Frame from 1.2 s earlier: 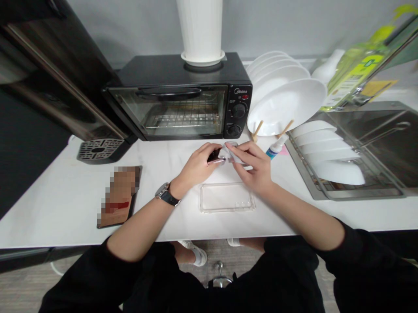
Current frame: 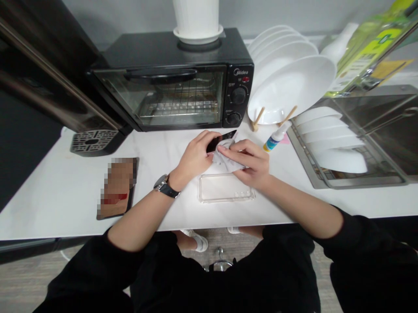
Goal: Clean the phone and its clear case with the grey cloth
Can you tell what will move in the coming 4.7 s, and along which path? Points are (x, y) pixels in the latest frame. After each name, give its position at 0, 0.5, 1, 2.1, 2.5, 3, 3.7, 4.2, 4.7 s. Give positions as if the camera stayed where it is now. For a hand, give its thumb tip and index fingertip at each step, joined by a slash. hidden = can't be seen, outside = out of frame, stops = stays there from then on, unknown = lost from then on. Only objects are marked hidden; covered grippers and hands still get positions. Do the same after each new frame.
grey cloth: (228, 157) (239, 141) (234, 150) (233, 152) (231, 157) (241, 139) (230, 159) (240, 144) (229, 158)
left hand: (216, 149)/(223, 142) (225, 148)/(224, 141) (219, 150)/(224, 141) (219, 150)/(224, 140) (217, 150)/(224, 141) (224, 150)/(224, 141) (216, 151)/(223, 142) (223, 149)/(226, 140) (215, 149)/(222, 141)
right hand: (229, 160)/(218, 147) (239, 144)/(233, 126) (232, 154)/(229, 137) (230, 155)/(229, 140) (228, 160)/(226, 146) (242, 143)/(236, 124) (228, 162)/(224, 147) (239, 148)/(238, 130) (228, 163)/(223, 147)

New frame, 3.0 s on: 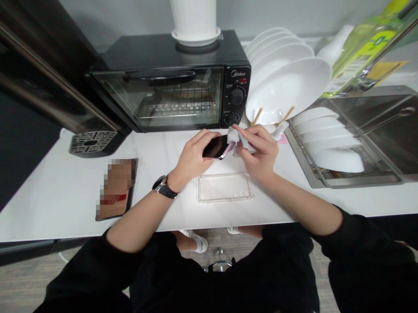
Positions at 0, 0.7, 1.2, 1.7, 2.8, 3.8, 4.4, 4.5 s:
grey cloth: (238, 139) (228, 159) (237, 144) (227, 158) (230, 154) (234, 146) (232, 151) (235, 145)
left hand: (222, 150)/(222, 142) (214, 151)/(221, 142) (221, 150)/(224, 141) (213, 149)/(220, 141) (216, 151)/(221, 139) (219, 151)/(222, 140) stops
right hand: (240, 143)/(234, 124) (226, 162)/(221, 147) (237, 148)/(236, 130) (226, 163)/(221, 147) (229, 157)/(226, 143) (233, 150)/(231, 135) (230, 155)/(228, 139) (234, 150)/(232, 132)

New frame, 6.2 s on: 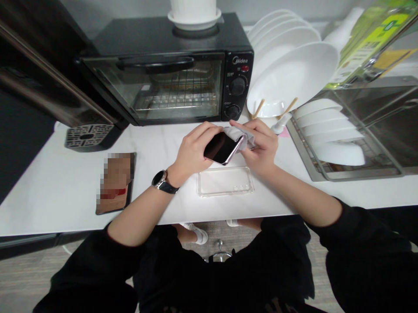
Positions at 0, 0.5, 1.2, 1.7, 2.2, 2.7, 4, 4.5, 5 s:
pink smartphone: (221, 147) (218, 138) (209, 129) (204, 138) (212, 142) (218, 151) (213, 147) (219, 152) (210, 143)
grey cloth: (240, 136) (233, 141) (236, 128) (238, 129) (244, 128) (231, 140) (220, 143) (213, 148) (219, 143)
left hand: (222, 145)/(226, 135) (217, 143)/(220, 131) (198, 117)/(228, 130) (205, 117)/(216, 126) (218, 129)/(220, 124) (211, 120)/(230, 124) (202, 122)/(217, 117) (209, 126)/(225, 117) (196, 119)/(210, 111)
right hand: (235, 139)/(233, 121) (232, 147)/(228, 131) (244, 132)/(236, 111) (243, 129)/(233, 112) (253, 126)/(243, 108) (236, 130)/(224, 121) (227, 146)/(214, 144) (216, 152)/(205, 150) (228, 144)/(213, 145)

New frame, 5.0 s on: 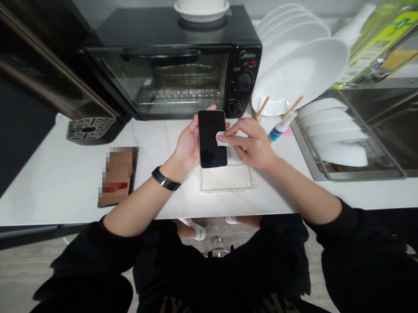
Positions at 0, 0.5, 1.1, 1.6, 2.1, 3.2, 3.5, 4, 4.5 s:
pink smartphone: (212, 139) (223, 156) (205, 132) (219, 148) (222, 149) (225, 155) (216, 140) (219, 147) (222, 152)
grey cloth: (222, 139) (230, 134) (209, 157) (230, 131) (217, 149) (225, 139) (208, 164) (230, 136) (220, 148)
left hand: (199, 114)/(213, 107) (221, 124)/(238, 123) (188, 111)/(200, 98) (213, 118)/(228, 112) (217, 122)/(230, 114) (220, 127)/(237, 123) (204, 115)/(220, 107) (212, 118)/(229, 112) (219, 124)/(236, 119)
right hand: (231, 140)/(216, 141) (237, 131)/(221, 124) (217, 159)/(205, 163) (238, 131)/(223, 125) (221, 151)/(208, 149) (230, 137)/(217, 133) (213, 166)/(205, 169) (238, 133)/(223, 130) (223, 148)/(210, 147)

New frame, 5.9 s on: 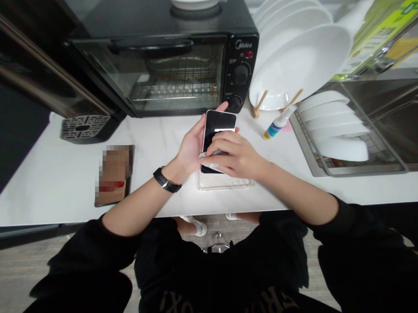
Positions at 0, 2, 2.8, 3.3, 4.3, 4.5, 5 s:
pink smartphone: (217, 142) (222, 152) (215, 143) (220, 150) (221, 157) (216, 146) (195, 127)
grey cloth: (208, 160) (218, 137) (225, 131) (211, 144) (223, 130) (208, 146) (230, 131)
left hand: (208, 115)/(224, 105) (216, 122)/(235, 115) (205, 112)/(221, 104) (216, 123)/(234, 115) (219, 128)/(236, 123) (208, 118)/(225, 110) (175, 99)/(193, 88)
right hand: (211, 161)/(201, 163) (223, 142)/(209, 139) (232, 132)/(218, 131) (217, 149)/(205, 148) (230, 132)/(214, 128) (215, 151)/(203, 153) (231, 127)/(219, 121)

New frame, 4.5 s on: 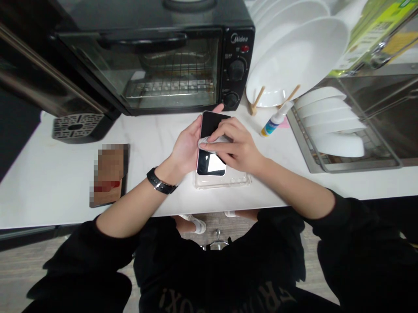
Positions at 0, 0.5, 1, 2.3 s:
pink smartphone: (213, 143) (191, 124) (205, 159) (220, 174)
grey cloth: (205, 144) (227, 128) (235, 131) (235, 131)
left hand: (205, 116)/(222, 107) (171, 96)/(189, 84) (216, 133)/(225, 142) (218, 192)/(223, 162)
right hand: (212, 149)/(200, 151) (228, 125)/(216, 118) (230, 166)/(245, 116) (239, 190)/(240, 151)

